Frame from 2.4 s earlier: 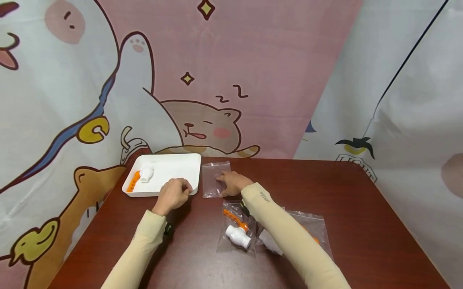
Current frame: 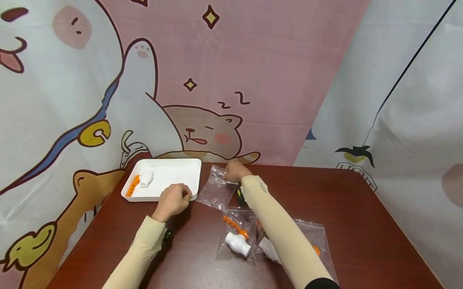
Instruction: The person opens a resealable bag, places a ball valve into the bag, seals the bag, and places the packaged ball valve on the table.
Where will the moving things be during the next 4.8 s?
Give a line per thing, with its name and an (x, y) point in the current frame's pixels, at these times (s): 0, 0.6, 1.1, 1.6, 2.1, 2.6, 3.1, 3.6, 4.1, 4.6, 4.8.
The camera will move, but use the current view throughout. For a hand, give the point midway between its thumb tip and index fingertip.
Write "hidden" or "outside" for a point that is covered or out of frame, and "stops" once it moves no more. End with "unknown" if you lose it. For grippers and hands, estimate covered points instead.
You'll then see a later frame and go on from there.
clear resealable plastic bag: (218, 188) (221, 190) (223, 186) (232, 184) (244, 184) (242, 187) (240, 188) (250, 180) (245, 183) (233, 195) (233, 196)
left hand: (195, 196) (196, 196) (195, 196) (196, 198) (203, 194) (227, 192) (245, 192) (249, 192) (246, 193) (243, 198) (242, 198)
right hand: (232, 178) (236, 171) (237, 169) (248, 171) (257, 177) (256, 184) (249, 192) (247, 195) stops

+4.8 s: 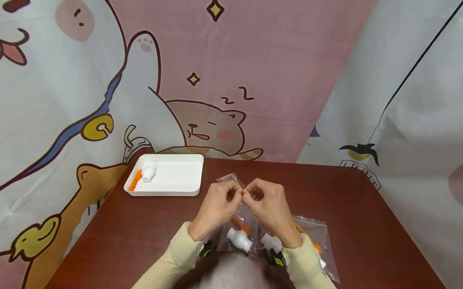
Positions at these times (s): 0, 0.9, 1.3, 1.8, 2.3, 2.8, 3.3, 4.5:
clear resealable plastic bag: (236, 193) (244, 193) (247, 195) (243, 202) (250, 202) (256, 197) (259, 195) (261, 197)
left hand: (245, 195) (231, 196) (236, 198) (229, 203) (231, 194) (207, 174) (180, 162) (157, 175)
right hand: (252, 193) (268, 189) (266, 193) (262, 193) (262, 186) (269, 181) stops

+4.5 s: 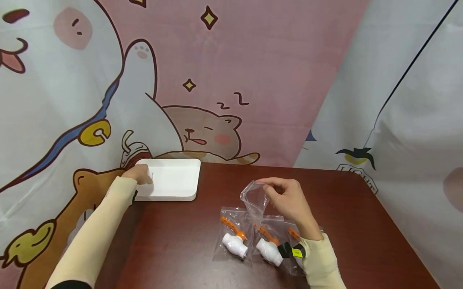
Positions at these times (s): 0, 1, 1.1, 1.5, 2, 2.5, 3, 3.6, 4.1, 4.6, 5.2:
white ball valve with orange handle: (145, 178) (147, 174) (148, 170) (155, 166) (165, 165) (179, 162) (196, 163) (218, 164) (232, 166) (248, 174) (259, 187)
left hand: (153, 179) (153, 170) (154, 168) (162, 164) (173, 160) (187, 158) (203, 157) (225, 159) (238, 163) (252, 171) (264, 186)

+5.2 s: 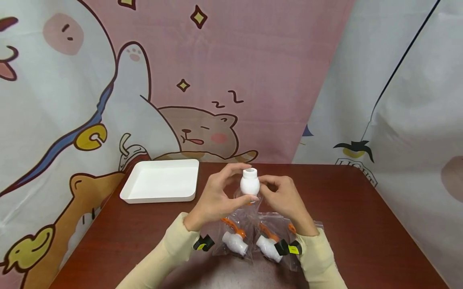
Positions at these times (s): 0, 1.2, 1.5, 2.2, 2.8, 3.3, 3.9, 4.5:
white ball valve with orange handle: (250, 185) (253, 196) (254, 197) (251, 194) (250, 192) (249, 190) (249, 193) (248, 199)
left hand: (258, 184) (262, 199) (261, 201) (259, 197) (257, 197) (255, 190) (250, 188) (245, 183)

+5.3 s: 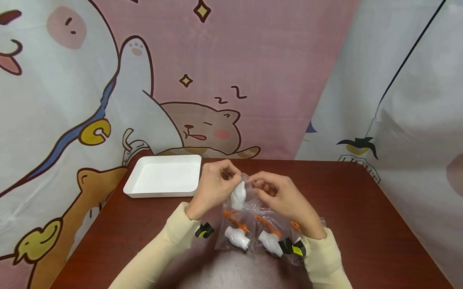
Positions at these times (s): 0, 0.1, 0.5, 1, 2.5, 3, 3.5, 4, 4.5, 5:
clear resealable plastic bag: (241, 197) (240, 197) (239, 196) (245, 199) (249, 193) (247, 196) (247, 202) (248, 204) (244, 203) (244, 203)
white ball valve with orange handle: (239, 197) (238, 197) (234, 193) (242, 200) (245, 195) (242, 200) (247, 204) (249, 205) (244, 205) (242, 204)
left hand: (244, 176) (242, 175) (236, 169) (231, 174) (240, 175) (247, 179) (252, 182) (251, 186) stops
right hand: (256, 188) (257, 194) (257, 203) (263, 190) (277, 181) (270, 181) (256, 186) stops

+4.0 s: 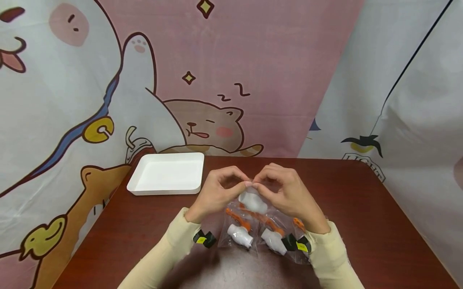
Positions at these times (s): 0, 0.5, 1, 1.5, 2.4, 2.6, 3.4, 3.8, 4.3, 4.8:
clear resealable plastic bag: (252, 202) (248, 202) (247, 201) (247, 201) (245, 198) stops
white ball valve with orange handle: (252, 204) (247, 204) (246, 203) (246, 202) (242, 200) (242, 201) (239, 198) stops
left hand: (255, 184) (254, 183) (252, 182) (249, 182) (244, 178) (243, 178) (238, 176) stops
right hand: (258, 186) (259, 186) (259, 186) (259, 186) (266, 186) (265, 186) (273, 187) (275, 188) (278, 189) (279, 189)

